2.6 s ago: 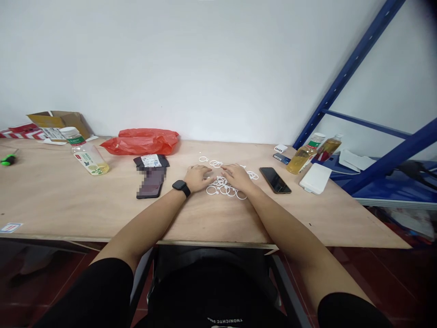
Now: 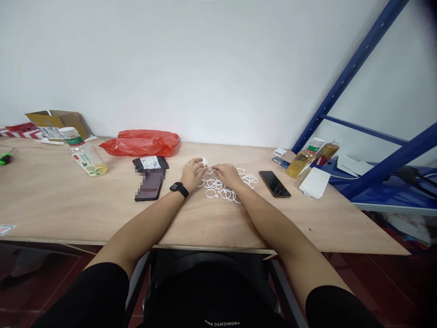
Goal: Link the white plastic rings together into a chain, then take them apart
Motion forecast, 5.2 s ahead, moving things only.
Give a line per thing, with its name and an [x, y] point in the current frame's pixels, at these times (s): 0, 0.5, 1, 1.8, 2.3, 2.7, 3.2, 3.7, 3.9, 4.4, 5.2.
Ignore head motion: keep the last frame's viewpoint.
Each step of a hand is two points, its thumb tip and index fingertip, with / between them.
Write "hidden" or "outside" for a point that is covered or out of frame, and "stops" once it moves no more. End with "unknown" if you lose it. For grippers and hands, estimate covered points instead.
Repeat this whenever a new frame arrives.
white plastic ring: [203, 161] [203, 161] [203, 161] [203, 161] [203, 161] [203, 161] [203, 161] [203, 161] [202, 163] [210, 174] hidden
left hand: [205, 167]/[206, 168] [200, 172]/[196, 169] [208, 170]/[209, 172] [209, 175]/[209, 165] [211, 175]/[211, 171] [212, 175]/[213, 175] [210, 175]/[211, 176] [211, 182]/[211, 183] [212, 179]/[212, 177] [214, 177]/[214, 170] [217, 182]/[216, 174]
right hand: [214, 170]/[210, 168] [216, 171]/[212, 169] [218, 175]/[213, 177] [214, 171]/[212, 164] [216, 170]/[212, 168] [216, 169]/[211, 169] [216, 169]/[210, 167] [207, 165]/[207, 164] [208, 164]/[208, 164] [219, 174]/[216, 172] [221, 178]/[217, 178]

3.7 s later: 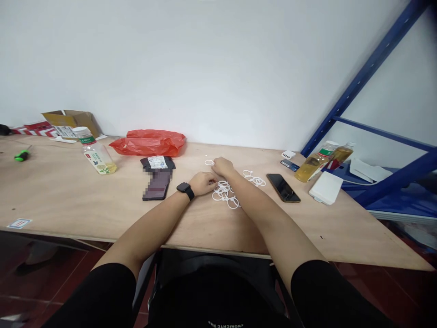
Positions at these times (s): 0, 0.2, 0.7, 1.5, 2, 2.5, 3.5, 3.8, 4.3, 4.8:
pile of white plastic rings: [225, 194] [225, 194] [225, 194] [225, 194] [225, 194] [236, 195] [235, 202] [235, 205] stops
white plastic ring: [209, 162] [209, 164] [218, 175] hidden hidden hidden hidden hidden hidden hidden
left hand: [217, 184]/[218, 184] [218, 181]/[219, 178] [221, 179]/[221, 172] [223, 184]/[223, 176] [214, 178]/[212, 172] [228, 205]/[228, 178] [228, 201]/[231, 186] [228, 196]/[231, 186] [227, 191]/[230, 184] [227, 186]/[229, 179]
right hand: [213, 165]/[213, 164] [214, 165]/[214, 165] [226, 176]/[223, 174] [227, 179]/[224, 180] [242, 171]/[241, 164] [235, 176]/[235, 173] [229, 181]/[228, 183] [232, 179]/[229, 182] [233, 185]/[231, 184] [236, 183]/[231, 183]

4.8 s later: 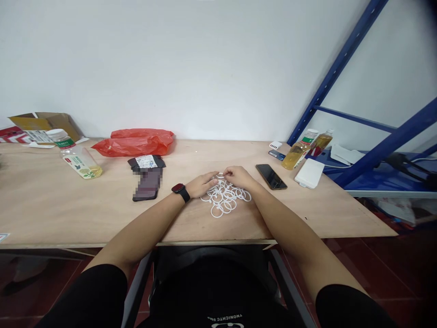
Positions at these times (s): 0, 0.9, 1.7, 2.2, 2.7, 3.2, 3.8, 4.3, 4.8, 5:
white plastic ring: [221, 176] [214, 175] [217, 172] [194, 167] stops
white plastic ring: hidden hidden hidden [208, 181] [210, 180] [212, 179] [215, 175] [193, 170] hidden hidden
white plastic ring: hidden hidden hidden [198, 184] [198, 184] [198, 184] [198, 184] [198, 184] [201, 180] [209, 175]
left hand: [218, 179]/[220, 173] [214, 172]/[215, 173] [218, 172]/[217, 174] [195, 169]/[195, 168] [210, 176]/[208, 175] [212, 174]/[211, 175] [217, 174]/[214, 177] [191, 164]/[191, 164] [200, 177]/[201, 178] [206, 172]/[206, 172]
right hand: [227, 176]/[223, 177] [218, 173]/[214, 170] [220, 171]/[216, 173] [228, 177]/[222, 173] [220, 176]/[212, 173] [217, 174]/[212, 173] [220, 172]/[217, 173] [216, 173]/[213, 167] [216, 173]/[213, 168] [213, 175]/[209, 171]

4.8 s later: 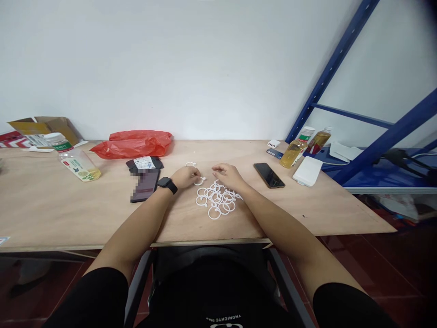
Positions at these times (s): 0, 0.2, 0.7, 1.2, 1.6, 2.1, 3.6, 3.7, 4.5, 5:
white plastic ring: [199, 180] [207, 175] [212, 177] [212, 175] [208, 172] hidden hidden hidden hidden hidden
left hand: [199, 177]/[200, 178] [205, 172]/[204, 172] [210, 173]/[207, 174] [210, 175]/[209, 176] [204, 169]/[203, 170] [203, 179]/[203, 178] [217, 177]/[217, 172] [218, 179]/[218, 167] [205, 172]/[205, 171] [216, 181]/[215, 181]
right hand: [214, 173]/[211, 168] [211, 175]/[207, 171] [216, 173]/[209, 172] [217, 174]/[211, 173] [216, 172]/[211, 164] [218, 173]/[214, 165] [218, 173]/[214, 173] [219, 172]/[214, 173] [218, 182]/[214, 182] [218, 182]/[213, 181]

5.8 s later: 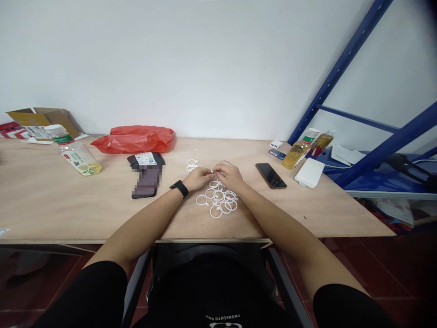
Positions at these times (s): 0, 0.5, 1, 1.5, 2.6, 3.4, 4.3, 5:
white plastic ring: [215, 173] [217, 172] [216, 174] [205, 167] hidden hidden hidden hidden
white plastic ring: hidden hidden hidden [214, 183] [215, 181] [210, 171] hidden hidden
left hand: [216, 175]/[215, 178] [216, 171]/[216, 173] [214, 174]/[214, 176] [205, 165]/[205, 165] [214, 181]/[213, 182] [208, 168]/[206, 170] [210, 171]/[209, 171] [214, 174]/[209, 182]
right hand: [217, 171]/[212, 173] [218, 169]/[218, 162] [218, 173]/[217, 171] [219, 170]/[215, 164] [218, 179]/[215, 178] [218, 171]/[214, 164] [220, 175]/[217, 175] [216, 174]/[211, 170]

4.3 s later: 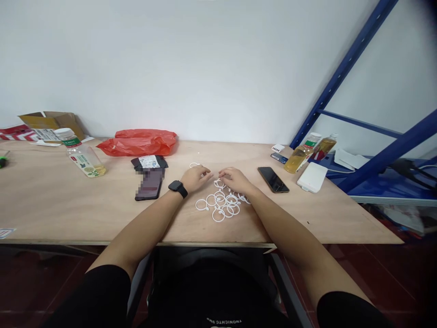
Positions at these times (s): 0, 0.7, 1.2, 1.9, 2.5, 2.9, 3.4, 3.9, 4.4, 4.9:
white plastic ring: [219, 183] [216, 181] [217, 179] [205, 168] hidden hidden hidden hidden hidden hidden
white plastic ring: hidden hidden hidden [219, 184] [218, 178] [219, 179] [219, 181] [220, 181] [197, 177] hidden
left hand: [212, 174]/[210, 174] [216, 177]/[211, 185] [217, 179]/[214, 184] [207, 169]/[206, 171] [212, 177]/[214, 171] [218, 178]/[219, 177] [217, 178]/[216, 179] [218, 179]/[216, 181] [198, 168]/[198, 168] [214, 177]/[212, 175]

